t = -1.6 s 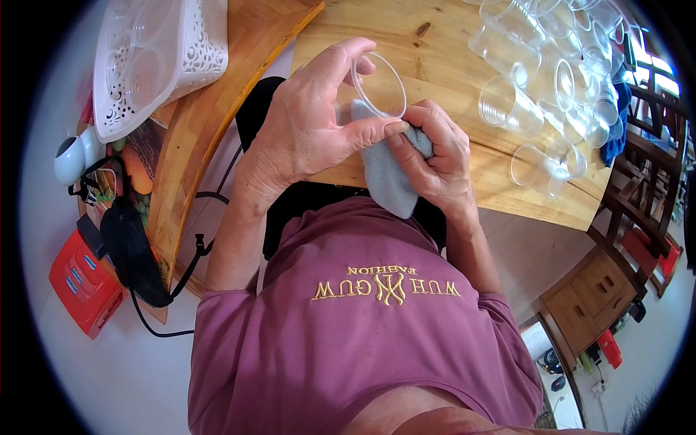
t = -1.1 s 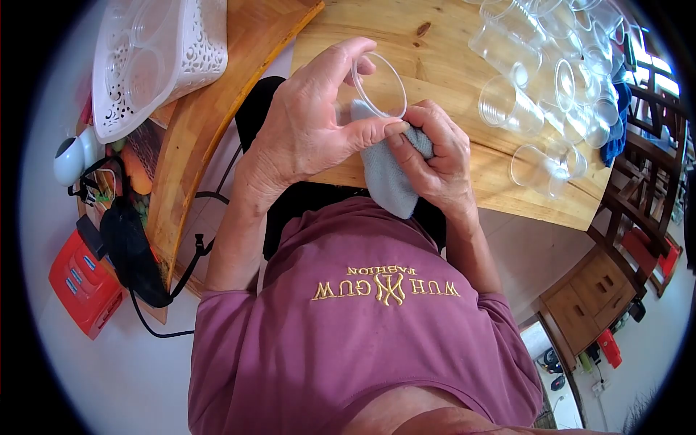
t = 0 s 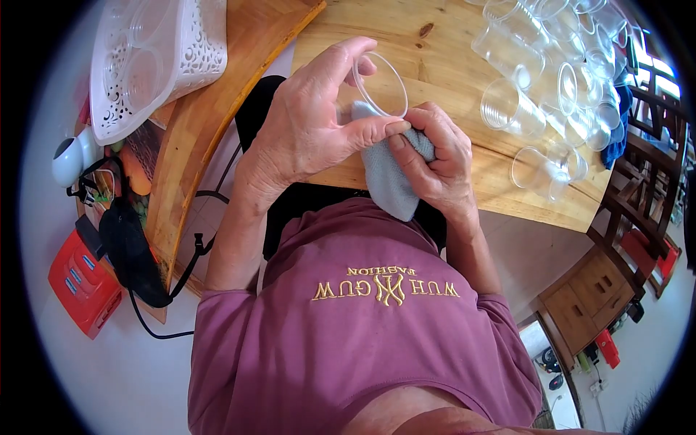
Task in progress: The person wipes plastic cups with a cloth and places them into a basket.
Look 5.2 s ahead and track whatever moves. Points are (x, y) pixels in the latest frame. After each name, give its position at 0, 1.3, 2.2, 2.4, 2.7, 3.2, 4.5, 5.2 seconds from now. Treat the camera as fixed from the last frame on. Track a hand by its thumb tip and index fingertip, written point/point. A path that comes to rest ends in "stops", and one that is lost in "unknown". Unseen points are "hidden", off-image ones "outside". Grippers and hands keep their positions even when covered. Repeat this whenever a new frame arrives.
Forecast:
light blue cloth: (390, 169) (391, 169) (390, 171) (390, 171) (390, 168) (389, 173) (439, 155) (407, 179)
clear plastic cup: (372, 91) (375, 93) (367, 94) (362, 95) (345, 94) (334, 95) (346, 142) (366, 180)
left hand: (396, 132)/(372, 45) (400, 134)/(376, 45) (396, 136)/(367, 46) (395, 137)/(360, 47) (374, 127)/(341, 43) (368, 122)/(330, 46) (369, 187)/(376, 90) (394, 233)/(411, 157)
right hand: (391, 136)/(396, 119) (390, 136)/(397, 121) (389, 137)/(399, 123) (390, 138)/(395, 119) (391, 139)/(396, 122) (393, 147)/(397, 129) (453, 124)/(456, 113) (394, 151)/(412, 126)

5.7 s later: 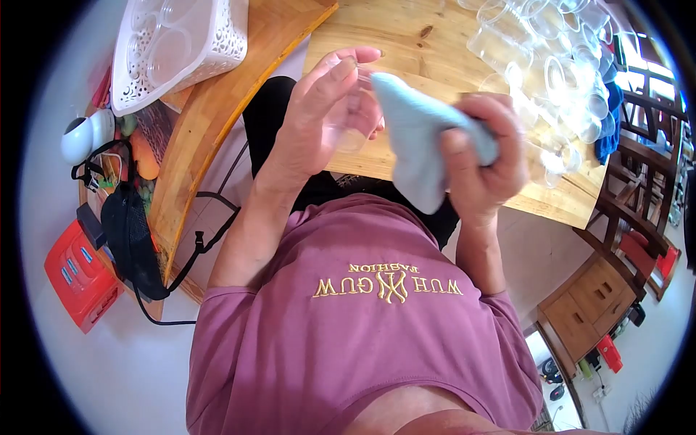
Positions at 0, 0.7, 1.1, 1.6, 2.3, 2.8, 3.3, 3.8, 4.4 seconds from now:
light blue cloth: (422, 136) (416, 157) (417, 166) (418, 177) (433, 172) (434, 177) (422, 155) (417, 147) (415, 146)
clear plastic cup: (350, 114) (368, 131) (365, 141) (376, 143) (366, 156) (371, 170) (347, 147) (111, 68) hidden
left hand: (349, 64)/(387, 63) (381, 89)/(395, 82) (368, 80)/(397, 97) (388, 96)/(405, 95) (356, 64)/(415, 109) (370, 140)/(404, 130) (305, 122)/(363, 67) (84, 83)/(74, 67) (151, 84)/(134, 34)
right hand: (422, 132)/(458, 94) (403, 149)/(408, 109) (406, 166)/(406, 120) (409, 174)/(405, 134) (429, 161)/(429, 124) (433, 163)/(433, 126) (415, 133)/(420, 116) stops

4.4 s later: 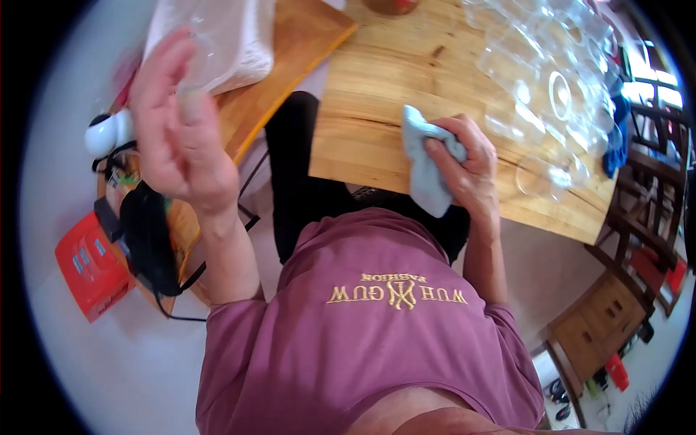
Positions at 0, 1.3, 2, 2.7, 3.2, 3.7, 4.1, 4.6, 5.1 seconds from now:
light blue cloth: (427, 161) (443, 190) (457, 153) (462, 152) (426, 174) (436, 173) (426, 178) (417, 163) (420, 158)
clear plastic cup: (513, 117) (508, 109) (389, 112) (427, 143) (403, 118) (370, 166) (371, 163) (390, 126) (402, 133)
left hand: (194, 90)/(178, 42) (497, 113)/(492, 111) (370, 102)/(367, 97) (400, 119)/(407, 126) (352, 83)/(373, 86) (387, 108)/(400, 120) (393, 102)/(407, 116) (347, 84)/(374, 78) (367, 93)/(391, 99)
right hand: (427, 143)/(434, 128) (438, 152)/(444, 132) (465, 134)/(469, 122) (465, 119)/(460, 108) (425, 146)/(427, 134) (434, 144)/(435, 127) (410, 174)/(420, 143) (412, 164)/(420, 128) (412, 137)/(437, 105)

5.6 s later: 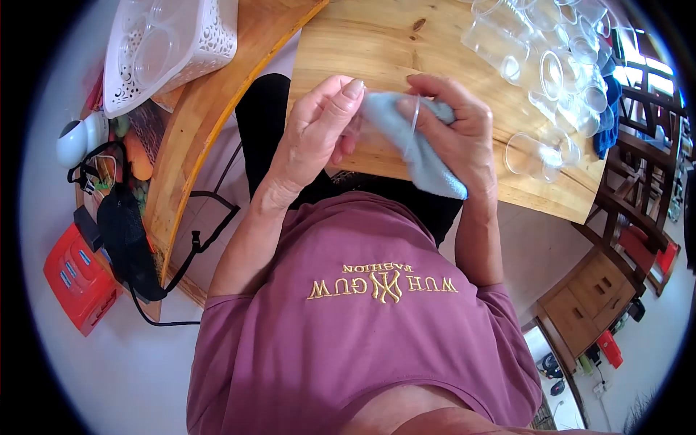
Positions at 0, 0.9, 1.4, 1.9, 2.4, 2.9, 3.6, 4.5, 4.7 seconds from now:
light blue cloth: (416, 139) (417, 148) (427, 127) (427, 128) (425, 128) (427, 127) (433, 135) (432, 131) (432, 129)
clear plastic cup: (383, 121) (364, 132) (341, 126) (57, 101) hidden hidden hidden hidden hidden
clear plastic cup: (495, 48) (495, 48) (495, 48) (495, 48) (495, 48) (495, 48) (495, 48) (481, 37) (450, 27)
left hand: (355, 85)/(369, 104) (398, 174)/(385, 102) (360, 197)/(351, 65) unknown
right hand: (402, 104)/(414, 82) (411, 110)/(415, 90) (435, 93)/(441, 83) (435, 96)/(441, 85) stops

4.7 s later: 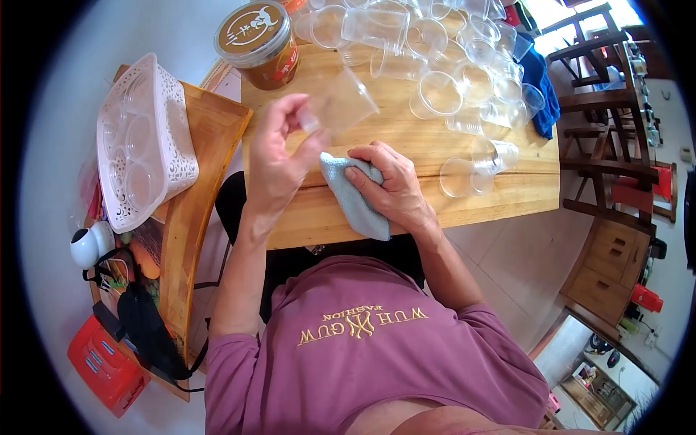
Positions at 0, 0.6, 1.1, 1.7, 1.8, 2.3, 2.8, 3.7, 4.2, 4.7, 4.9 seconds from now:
light blue cloth: (355, 195) (346, 196) (335, 195) (356, 211) (360, 222) (387, 184) (348, 195) (330, 201) (332, 204) (343, 217) (347, 206)
clear plastic cup: (338, 105) (296, 174) (322, 186) (320, 195) (319, 198) (289, 191) (310, 189) (297, 189) (301, 195) (296, 212) (282, 221)
left hand: (330, 134)/(312, 100) (261, 177)/(277, 153) (293, 174)/(308, 162) (338, 221)/(318, 160) (351, 235)/(334, 164) (287, 182)/(293, 149) (269, 150)/(324, 154) (242, 158)/(288, 142) (267, 168)/(299, 154) (258, 211)/(292, 170) (240, 255)/(269, 165)
right hand: (348, 171)/(353, 156) (346, 181)/(345, 164) (316, 177)/(336, 124) (332, 183)/(336, 160) (334, 188)/(335, 166) (388, 149)/(393, 138) (343, 161)/(355, 149) (330, 176)/(337, 164) (332, 177)/(335, 163) (324, 188)/(326, 176) (327, 186)/(329, 175)

